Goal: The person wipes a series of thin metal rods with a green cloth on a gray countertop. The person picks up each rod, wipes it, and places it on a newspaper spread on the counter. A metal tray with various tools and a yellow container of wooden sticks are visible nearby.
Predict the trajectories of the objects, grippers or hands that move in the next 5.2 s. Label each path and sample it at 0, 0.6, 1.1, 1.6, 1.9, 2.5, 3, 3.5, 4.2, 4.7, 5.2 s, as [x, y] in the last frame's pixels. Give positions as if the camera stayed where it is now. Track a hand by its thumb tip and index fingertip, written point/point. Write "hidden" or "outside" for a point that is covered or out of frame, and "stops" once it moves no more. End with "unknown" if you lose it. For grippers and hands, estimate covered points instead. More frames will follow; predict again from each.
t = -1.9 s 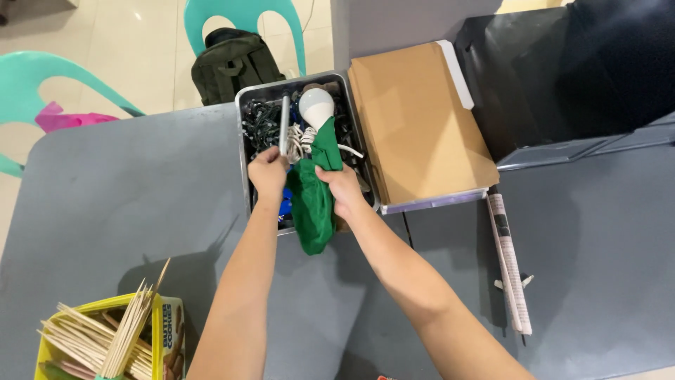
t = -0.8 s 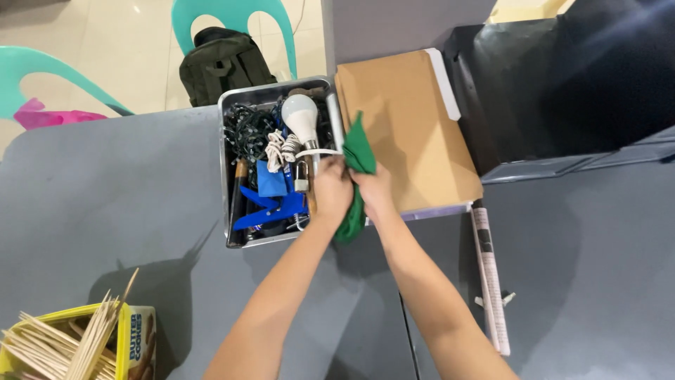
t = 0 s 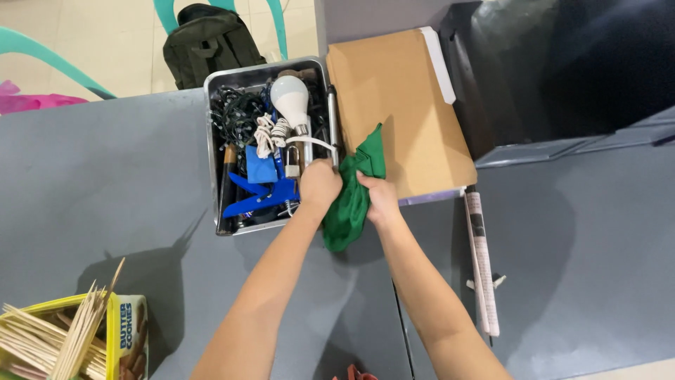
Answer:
green cloth: [353, 192] [349, 212] [342, 185] [343, 183] [413, 223] [507, 298] [484, 314] [482, 324] [409, 296] [364, 234] [344, 219]
silver metal tube with black tip: [333, 127] [315, 119] [312, 118] [319, 121] [359, 134] stops
newspaper: [482, 264] [482, 264] [482, 264] [482, 264] [482, 264] [481, 248] stops
white cloth tie: [497, 281] [497, 281] [497, 281] [497, 281] [497, 281] [506, 280] [510, 280] [435, 281] [372, 231] [329, 197] [316, 157]
left hand: [334, 168]/[333, 164] [322, 162]/[322, 165] [325, 169]/[323, 164] [322, 156]/[316, 158] [359, 218]/[361, 219] [445, 256]/[442, 238] [447, 248]/[455, 241] [391, 255]/[389, 251] [397, 289]/[388, 287] [305, 192]/[304, 192] [291, 169]/[282, 153]
right hand: [358, 172]/[357, 166] [351, 188]/[350, 179] [339, 165]/[338, 159] [343, 162]/[341, 156] [416, 202]/[411, 189] [518, 267]/[502, 260] [482, 281]/[471, 273] [478, 285]/[477, 279] [398, 238]/[393, 237] [378, 184]/[374, 180] [372, 184]/[371, 178]

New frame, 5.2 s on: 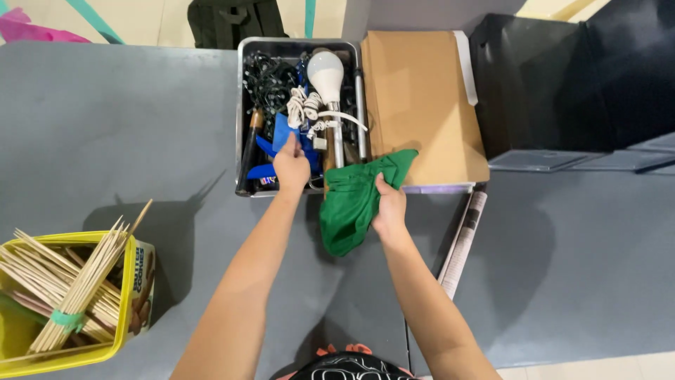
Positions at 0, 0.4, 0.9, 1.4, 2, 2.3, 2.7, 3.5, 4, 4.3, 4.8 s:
green cloth: [356, 198] [415, 248] [472, 283] [449, 308] [439, 305] [455, 315] [455, 315] [455, 315] [455, 315] [511, 309] [506, 328]
newspaper: [462, 245] [462, 245] [453, 242] [419, 265] [362, 266] [358, 269] [360, 264] [365, 271] [357, 276] stops
bundle of thin dark metal rods: hidden hidden [479, 192] [446, 217] [365, 201] [359, 205] [375, 199] [394, 263] [400, 267] stops
left hand: [299, 150]/[292, 133] [365, 215]/[371, 206] [429, 279]/[427, 250] [391, 313]/[388, 286] [359, 292]/[349, 278] [349, 289]/[345, 283] [333, 287]/[332, 280] [331, 299]/[317, 282] [412, 296]/[387, 268] [406, 283]/[380, 270] [401, 285]/[381, 274]
right hand: [380, 174]/[378, 169] [435, 218]/[423, 212] [475, 262]/[473, 258] [454, 269]/[450, 265] [430, 261]/[435, 246] [353, 291]/[348, 278] [384, 284]/[388, 268] [382, 292]/[385, 270] [436, 280]/[432, 267] [494, 280]/[536, 265] [468, 272]/[456, 263]

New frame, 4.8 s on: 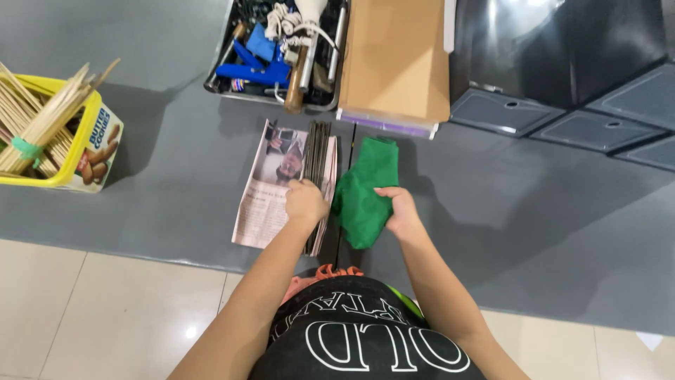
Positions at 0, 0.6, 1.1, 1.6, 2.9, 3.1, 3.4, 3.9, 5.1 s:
green cloth: [366, 192] [367, 176] [314, 151] [298, 131] [331, 134] [305, 159] [275, 198] [270, 192] [278, 189]
bundle of thin dark metal rods: [315, 177] [303, 172] [255, 133] stops
thin dark metal rod: hidden hidden [271, 144] [262, 149] [338, 58] [301, 53] [227, 44] [229, 165] [222, 170]
left hand: [320, 201]/[304, 187] [305, 192]/[297, 179] [296, 186]/[279, 177] [290, 185]/[290, 184] [316, 139]/[315, 131] [328, 107]/[322, 105] [267, 76]/[269, 80] [259, 177]/[254, 175] [270, 181]/[273, 179]
right hand: [379, 188]/[373, 183] [390, 183]/[378, 173] [363, 180]/[364, 167] [355, 163]/[351, 153] [350, 145]/[350, 140] [328, 159]/[330, 151] [309, 206]/[311, 195] [321, 201]/[320, 198] [335, 197]/[333, 194]

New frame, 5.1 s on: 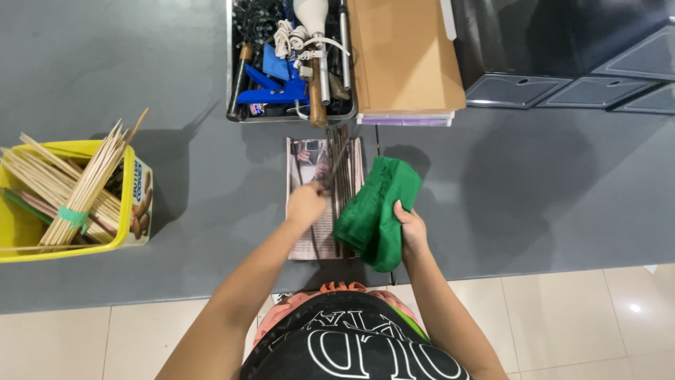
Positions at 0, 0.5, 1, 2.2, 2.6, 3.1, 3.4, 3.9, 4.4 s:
green cloth: [379, 211] [436, 142] [387, 173] [355, 217] [357, 216] [370, 217] [374, 210] [449, 136] [540, 159]
thin dark metal rod: [335, 164] [393, 208] [400, 117] [304, 167] [297, 200] stops
thin dark metal rod: hidden hidden hidden hidden hidden hidden hidden [408, 186] [466, 198]
left hand: [322, 195]/[323, 191] [379, 226]/[378, 234] [355, 176]/[340, 161] [311, 173]/[306, 172] [325, 187]/[319, 179] [337, 194]/[328, 195] [335, 189]/[334, 190] [406, 189]/[409, 194] [451, 205]/[453, 207]
right hand: [397, 201]/[389, 197] [453, 136]/[451, 129] [390, 177]/[391, 167] [366, 210]/[366, 202] [370, 206]/[371, 199] [388, 205]/[387, 198] [391, 198]/[387, 192] [466, 121]/[468, 114] [555, 154]/[555, 147]

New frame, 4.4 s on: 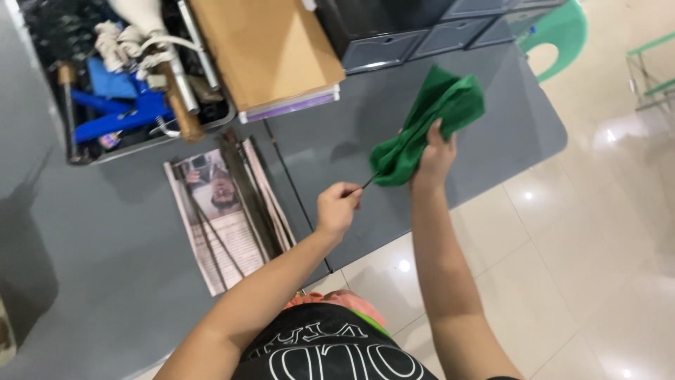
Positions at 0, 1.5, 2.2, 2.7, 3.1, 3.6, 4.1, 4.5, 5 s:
green cloth: [424, 125] [262, 260] [291, 247] [297, 244] [307, 224] [309, 216] [311, 217] [301, 208] [299, 166]
thin dark metal rod: [369, 183] [192, 195] [188, 201] [195, 233] stops
thin dark metal rod: hidden hidden hidden hidden hidden hidden hidden [264, 180] [293, 239]
left hand: [360, 190]/[362, 192] [225, 197]/[226, 200] [212, 201]/[192, 193] [263, 211]/[252, 216] [255, 217]/[249, 218] [263, 222]/[254, 224] [262, 233]/[253, 234] [272, 233]/[271, 234] [292, 245]/[299, 248]
right hand: [434, 117]/[434, 108] [259, 249]/[258, 239] [294, 230]/[291, 223] [303, 224]/[298, 219] [322, 204]/[311, 202] [324, 196]/[313, 194] [328, 196]/[319, 190] [315, 193]/[310, 187] [323, 148]/[312, 138]

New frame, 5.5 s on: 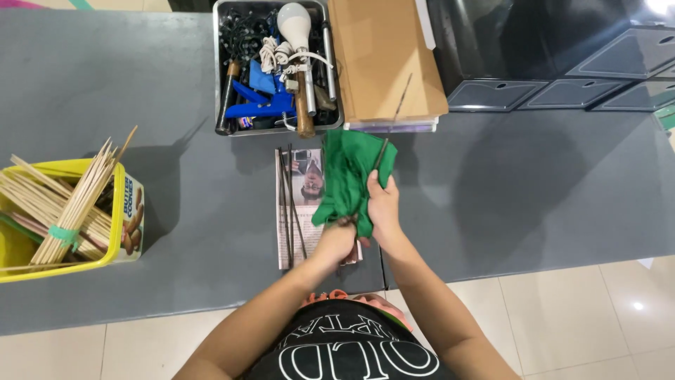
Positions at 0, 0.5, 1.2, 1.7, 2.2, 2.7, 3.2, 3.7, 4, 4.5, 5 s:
green cloth: [353, 177] [333, 229] [356, 238] [370, 226] [375, 224] [375, 224] [386, 209] [382, 125] [378, 128] [382, 142] [364, 146]
thin dark metal rod: [385, 146] [337, 167] [283, 191] [290, 199] stops
thin dark metal rod: hidden hidden hidden hidden hidden [320, 185] [323, 185] [358, 208] [367, 201] [362, 210] [300, 189]
left hand: [354, 219]/[357, 227] [340, 168]/[336, 170] [281, 185]/[279, 193] [296, 193]/[283, 190] [337, 211]/[323, 205] [337, 211]/[319, 203] [337, 203]/[329, 201] [363, 214]/[365, 221] [364, 204]/[370, 210] [355, 225]/[356, 229] [293, 253]/[292, 252]
right hand: [373, 173]/[368, 167] [337, 201]/[340, 189] [373, 217]/[367, 217] [391, 206]/[385, 205] [398, 206]/[390, 203] [400, 203]/[390, 201] [408, 189]/[398, 185] [404, 114]/[400, 102] [399, 114]/[395, 108] [404, 131]/[399, 124] [386, 133]/[384, 126]

